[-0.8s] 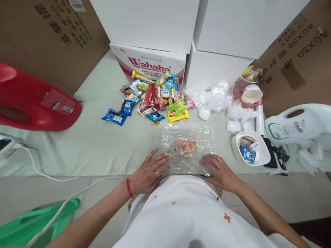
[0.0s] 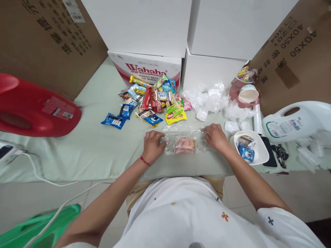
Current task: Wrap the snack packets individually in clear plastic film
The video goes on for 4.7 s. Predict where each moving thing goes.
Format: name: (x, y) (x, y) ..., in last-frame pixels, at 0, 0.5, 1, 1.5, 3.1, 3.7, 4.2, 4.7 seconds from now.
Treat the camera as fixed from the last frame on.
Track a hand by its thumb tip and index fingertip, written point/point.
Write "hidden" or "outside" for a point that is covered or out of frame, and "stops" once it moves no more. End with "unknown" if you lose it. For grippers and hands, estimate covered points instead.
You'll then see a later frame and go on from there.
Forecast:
salmon-pink snack packet: (185, 145) (185, 145) (182, 148) (188, 148) (248, 146) (252, 148) stops
clear plastic film sheet: (185, 141) (188, 143) (183, 147) (194, 149) (248, 146) (252, 148) stops
clear plastic film sheet: hidden hidden hidden hidden hidden (210, 111) (184, 149) (165, 152)
pink translucent plate: (242, 95) (242, 95) (242, 95) (242, 95) (242, 95) (242, 95) (242, 95) (236, 104)
white paper cup with blue print: (248, 94) (248, 94) (248, 94) (248, 94) (248, 94) (248, 94) (248, 94) (240, 100)
left hand: (164, 141)/(164, 137) (180, 148)/(185, 144) (159, 140)/(160, 140) (184, 144)/(188, 147) (160, 156)/(164, 152) (160, 156)/(164, 155) (183, 143)/(183, 142) (164, 149)/(164, 149)
right hand: (206, 134)/(203, 130) (185, 131)/(183, 131) (184, 154)/(176, 150) (188, 163)/(184, 159) (257, 148)/(255, 144) (211, 109)/(213, 108) (195, 141)/(193, 141) unknown

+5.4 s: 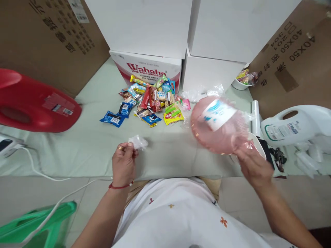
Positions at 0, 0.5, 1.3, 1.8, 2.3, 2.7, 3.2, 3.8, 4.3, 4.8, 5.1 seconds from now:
clear plastic film sheet: (138, 143) (145, 144) (147, 142) (166, 148) (178, 146) (184, 147) (210, 136) (198, 135) (189, 143) (188, 147) (190, 143)
pink translucent plate: (219, 126) (181, 148) (178, 147) (178, 147) (178, 147) (178, 147) (176, 149) (122, 136) stops
white paper cup with blue print: (218, 114) (173, 151) (273, 77) (252, 63) stops
left hand: (135, 142)/(131, 145) (138, 142)/(132, 144) (141, 141)/(136, 144) (160, 145)/(158, 148) (175, 141)/(171, 146) (177, 142)/(173, 145) (155, 145)/(151, 147) (109, 154)/(95, 155) (192, 147)/(188, 151) (168, 146)/(165, 147) (171, 145)/(166, 147)
right hand: (238, 156)/(231, 150) (205, 161)/(199, 154) (277, 87)/(274, 98) (218, 143)/(214, 141) (199, 144)/(199, 146) (194, 142)/(192, 143) (221, 135)/(223, 137) (208, 142)/(209, 140) (194, 153)/(198, 145) (215, 140)/(215, 144) (213, 144)/(215, 143)

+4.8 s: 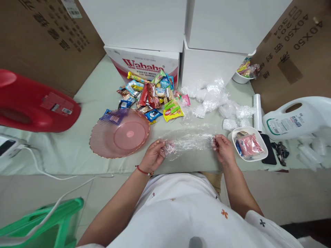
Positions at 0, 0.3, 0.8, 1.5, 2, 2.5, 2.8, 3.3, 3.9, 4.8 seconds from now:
left hand: (167, 143)/(165, 144) (170, 141)/(166, 144) (175, 145)/(172, 153) (173, 145)/(168, 155) (168, 148)/(168, 142) (191, 155)/(195, 157) (172, 156)/(179, 159) (168, 141)/(175, 141) (182, 158)/(181, 141) (182, 162)/(179, 141)
right hand: (215, 135)/(215, 139) (213, 139)/(216, 138) (183, 148)/(182, 149) (205, 132)/(203, 136) (206, 127)/(207, 131) (206, 143)/(206, 154) (210, 139)/(213, 141) (209, 142)/(211, 138) (190, 150)/(186, 148) (175, 111)/(181, 114)

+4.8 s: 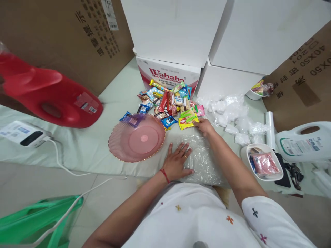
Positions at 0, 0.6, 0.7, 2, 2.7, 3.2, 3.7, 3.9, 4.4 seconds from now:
clear plastic film sheet: (199, 158) (199, 158) (199, 158) (199, 158) (199, 158) (199, 158) (198, 157) (201, 156) (199, 150)
yellow Nabati wafer packet: (188, 121) (202, 156) (202, 157) (201, 159) (201, 159) (201, 159) (201, 159) (201, 159) hidden
pink Nabati wafer packet: (200, 110) (200, 110) (200, 110) (232, 128) (208, 153) (208, 158) stops
left hand: (194, 172)/(192, 150) (193, 171)/(188, 145) unknown
right hand: (191, 120)/(196, 124) (208, 158)/(210, 161) (210, 159)/(212, 161) (230, 139)/(234, 125) (222, 171)/(219, 160) (235, 130)/(234, 125) (227, 184)/(222, 182) (234, 171)/(230, 172) (222, 172)/(221, 173)

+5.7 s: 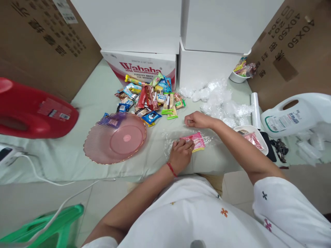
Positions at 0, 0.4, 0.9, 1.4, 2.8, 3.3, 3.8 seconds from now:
clear plastic film sheet: (191, 141) (194, 141) (199, 140) (192, 142) (194, 142) (189, 140) (203, 142)
yellow Nabati wafer packet: (197, 149) (191, 151) (190, 151) hidden (195, 149) (197, 149) (200, 150)
pink Nabati wafer packet: (193, 141) (192, 140) (194, 140) (190, 144) (194, 142) (191, 140) (205, 141)
left hand: (191, 149)/(196, 146) (186, 152)/(193, 151) (188, 146)/(190, 146) (174, 156)/(180, 151) (188, 144)/(187, 135) (187, 145)/(184, 143) (197, 151)/(198, 149)
right hand: (189, 127)/(187, 127) (198, 151)/(197, 155) (197, 150)/(197, 154) (191, 148)/(186, 145) (206, 135)/(207, 137) (188, 146)/(185, 144) (200, 151)/(200, 141)

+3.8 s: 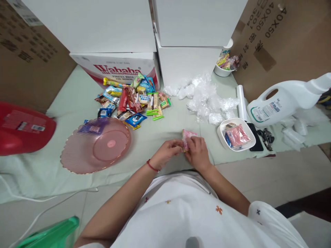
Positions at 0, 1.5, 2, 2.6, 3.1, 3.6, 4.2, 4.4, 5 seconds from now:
clear plastic film sheet: (188, 139) (239, 130) (230, 102) (221, 73) (222, 75) stops
yellow Nabati wafer packet: (186, 148) (237, 131) (229, 102) (220, 73) stops
pink Nabati wafer packet: (189, 138) (240, 126) (232, 99) (223, 70) (224, 74) stops
white square bowl: (236, 135) hidden hidden (225, 79) stops
clear plastic film sheet: hidden hidden hidden (188, 89) (185, 90) (175, 128) (177, 136) (185, 130) (179, 135)
left hand: (182, 149)/(184, 147) (175, 153)/(176, 156) (173, 153)/(176, 156) (172, 154)/(175, 157) (169, 153)/(172, 155) (171, 131)/(170, 132) (172, 134)/(169, 139) (168, 135)/(165, 139) (184, 139)/(181, 142)

